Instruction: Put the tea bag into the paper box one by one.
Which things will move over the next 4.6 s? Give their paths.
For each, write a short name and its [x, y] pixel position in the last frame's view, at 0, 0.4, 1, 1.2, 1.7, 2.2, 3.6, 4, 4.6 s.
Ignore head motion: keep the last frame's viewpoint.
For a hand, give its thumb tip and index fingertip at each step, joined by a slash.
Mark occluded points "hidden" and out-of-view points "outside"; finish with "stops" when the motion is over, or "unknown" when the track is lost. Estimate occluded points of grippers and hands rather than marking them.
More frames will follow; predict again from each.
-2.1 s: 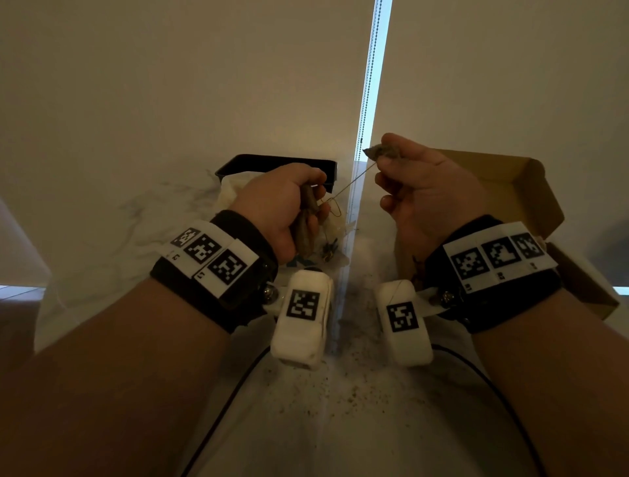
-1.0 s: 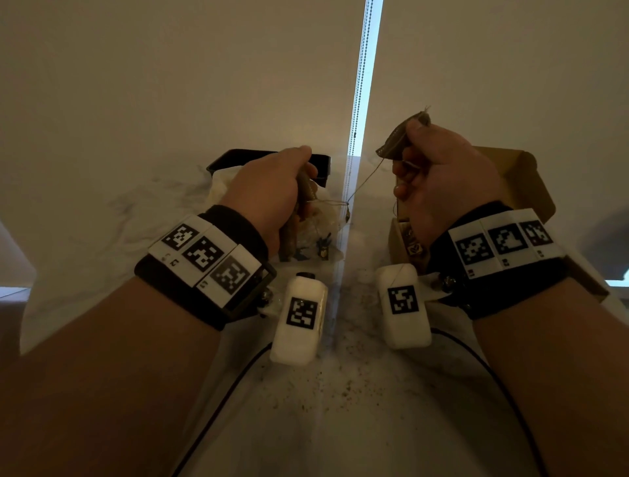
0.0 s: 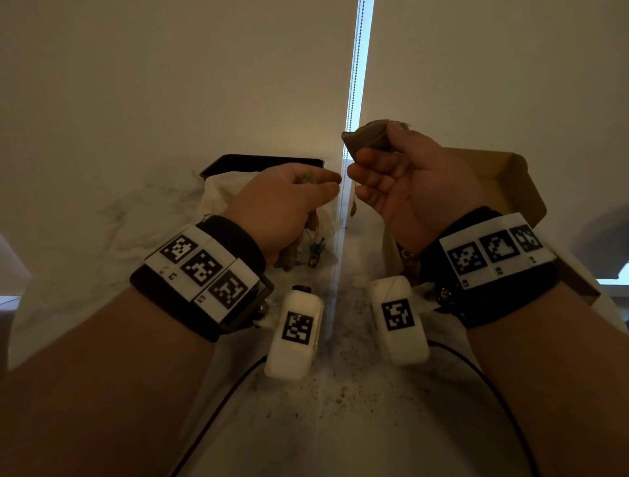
bunch of tea bags: [293, 246] [293, 248] [277, 202] [281, 215] [281, 212] [280, 212] [295, 246] [295, 241] [300, 239]
brown tea bag: [371, 137] [379, 150] [375, 192] [402, 161] [400, 154] [389, 157] [348, 199] [349, 206] [443, 250]
left hand: [333, 178]/[339, 173] [333, 176]/[340, 187] [288, 137]/[297, 140] [300, 146]/[310, 147] [298, 155]/[300, 154] [298, 154]/[298, 154] [335, 175]/[335, 173] [341, 185]/[344, 186] [341, 167]/[323, 197]
right hand: [391, 128]/[363, 137] [390, 127]/[382, 141] [363, 164]/[332, 175] [408, 138]/[369, 122] [400, 129]/[375, 116] [396, 138]/[374, 114] [347, 175]/[343, 163] [344, 197]/[334, 170] [444, 234]/[432, 226]

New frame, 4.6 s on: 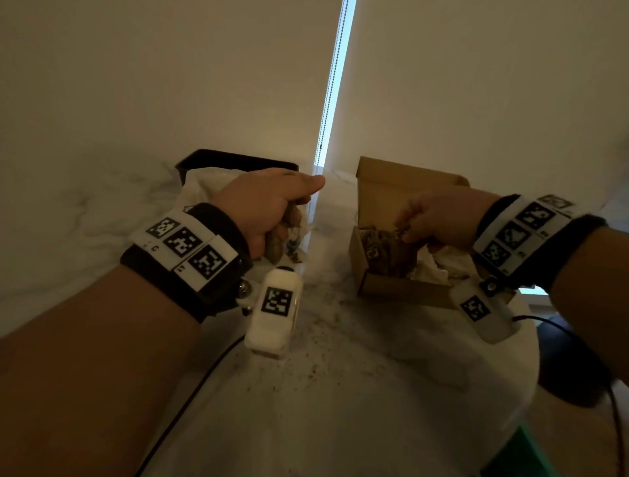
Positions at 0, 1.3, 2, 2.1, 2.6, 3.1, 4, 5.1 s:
bunch of tea bags: [280, 234] [279, 216] [280, 227] [278, 232] [265, 227] [260, 225] [270, 257] [258, 247]
brown tea bag: hidden hidden [291, 195] [299, 194] [346, 182] [366, 175] [355, 181] [362, 170]
left hand: [321, 173]/[304, 198] [291, 142]/[310, 184] [276, 127]/[313, 184] [281, 135]/[312, 182] [279, 150]/[296, 184] [272, 155]/[282, 175] [331, 201]/[332, 210] [302, 193]/[308, 195]
right hand: [402, 238]/[393, 231] [386, 270]/[388, 273] [284, 180]/[292, 199] [299, 181]/[300, 193] [350, 173]/[339, 169] [373, 165]/[361, 160] [349, 178]/[329, 161] [362, 155]/[355, 135]

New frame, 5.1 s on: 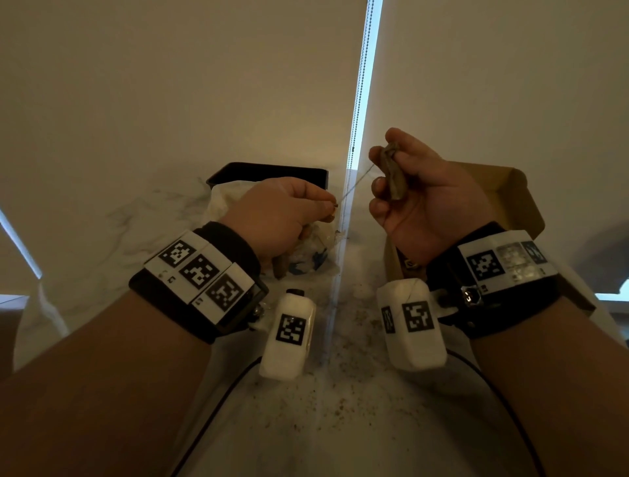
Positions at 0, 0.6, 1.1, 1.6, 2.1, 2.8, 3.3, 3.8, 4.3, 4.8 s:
bunch of tea bags: [282, 264] [298, 258] [287, 263] [291, 263] [304, 266] [331, 320] [340, 324] [335, 314] [303, 226] [300, 251]
brown tea bag: [393, 174] [351, 211] [340, 213] [340, 218] [374, 205] [417, 260] hidden hidden hidden hidden
cream tea bag: hidden hidden hidden hidden hidden hidden hidden hidden [304, 193] [344, 192]
left hand: [328, 203]/[333, 205] [337, 187]/[343, 186] [338, 190]/[340, 196] [339, 192]/[341, 200] [353, 184]/[337, 196] [402, 277]/[412, 263] [409, 284]/[416, 277] [404, 252]/[407, 247] [292, 135]/[339, 146] [324, 171]/[335, 183]
right hand: [392, 157]/[382, 136] [350, 191]/[340, 181] [356, 193]/[344, 185] [344, 204]/[335, 195] [378, 192]/[374, 189] [420, 263]/[407, 254] [425, 268]/[411, 274] [428, 247]/[421, 263] [339, 165]/[328, 184] [354, 198]/[353, 196]

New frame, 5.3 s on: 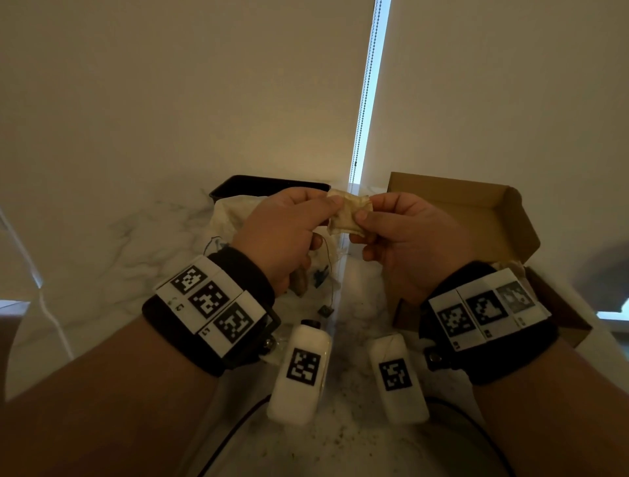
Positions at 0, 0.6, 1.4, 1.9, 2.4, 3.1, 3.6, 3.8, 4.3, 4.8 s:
bunch of tea bags: [299, 277] [300, 279] [314, 278] [314, 271] hidden hidden hidden hidden hidden hidden
cream tea bag: [349, 213] [345, 213] [475, 263] [462, 279] hidden hidden hidden hidden hidden hidden
brown tea bag: hidden hidden hidden hidden [315, 247] [389, 224] [390, 220] [392, 218] [378, 236] [390, 228]
cream tea bag: hidden hidden hidden hidden hidden [301, 249] [313, 264] [318, 270] hidden hidden
left hand: [334, 196]/[340, 206] [330, 193]/[336, 210] [331, 192]/[348, 218] [316, 185]/[344, 212] [293, 170]/[317, 195] [316, 213]/[325, 210] [360, 231]/[359, 242] [353, 228]/[359, 240] [318, 180]/[331, 187] [318, 202]/[328, 210]
right hand: [355, 214]/[357, 207] [357, 217]/[361, 204] [484, 264]/[477, 253] [452, 225]/[454, 229] [294, 244]/[308, 236] [389, 219]/[373, 207] [396, 194]/[370, 200] [398, 194]/[371, 197] [380, 209]/[354, 215] [392, 197]/[367, 198]

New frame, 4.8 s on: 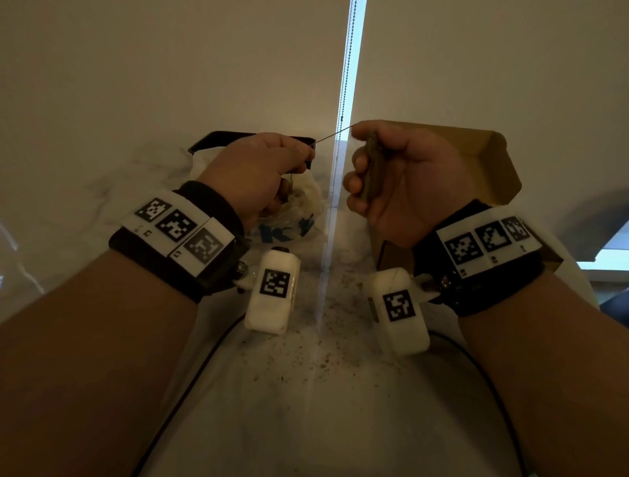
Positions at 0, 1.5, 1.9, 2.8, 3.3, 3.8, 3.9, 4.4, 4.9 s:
brown tea bag: [374, 169] [386, 160] [341, 184] [338, 181] [338, 181] [339, 186] [347, 189] [429, 212] [402, 225]
left hand: [300, 146]/[311, 155] [348, 194]/[358, 193] [336, 160]/[339, 159] [331, 154]/[333, 161] [333, 157]/[338, 156] [334, 157]/[334, 167] [339, 154]/[338, 166] [347, 178]/[347, 184] [388, 232]/[378, 249]
right hand: [375, 135]/[349, 134] [382, 143]/[374, 129] [349, 154]/[333, 144] [340, 164]/[333, 164] [341, 165]/[337, 174] [341, 172]/[330, 156] [349, 172]/[336, 162] [430, 200]/[426, 194] [396, 235]/[390, 229]

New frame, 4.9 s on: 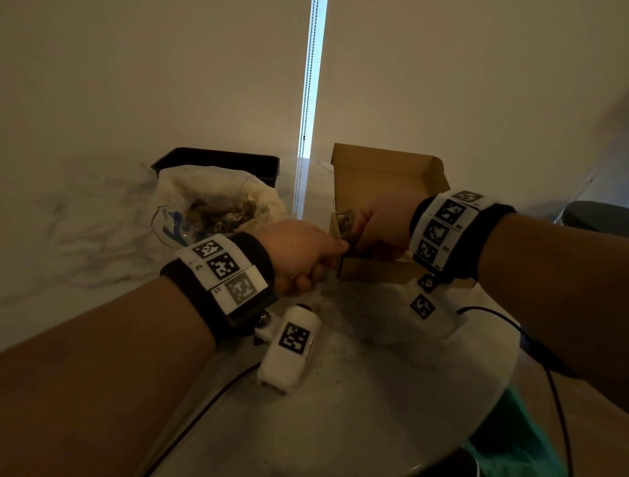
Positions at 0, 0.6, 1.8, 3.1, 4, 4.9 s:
cream tea bag: hidden hidden [281, 215] [309, 195] [406, 243] hidden
left hand: [346, 245]/[338, 260] [348, 244]/[339, 266] [268, 139]/[308, 172] [298, 175]/[302, 181] [291, 166]/[298, 176] [210, 118]/[239, 134]
right hand: [353, 247]/[347, 242] [357, 229]/[361, 256] [291, 193]/[291, 204] [316, 205]/[323, 174] [422, 242]/[411, 237] [312, 191]/[306, 190]

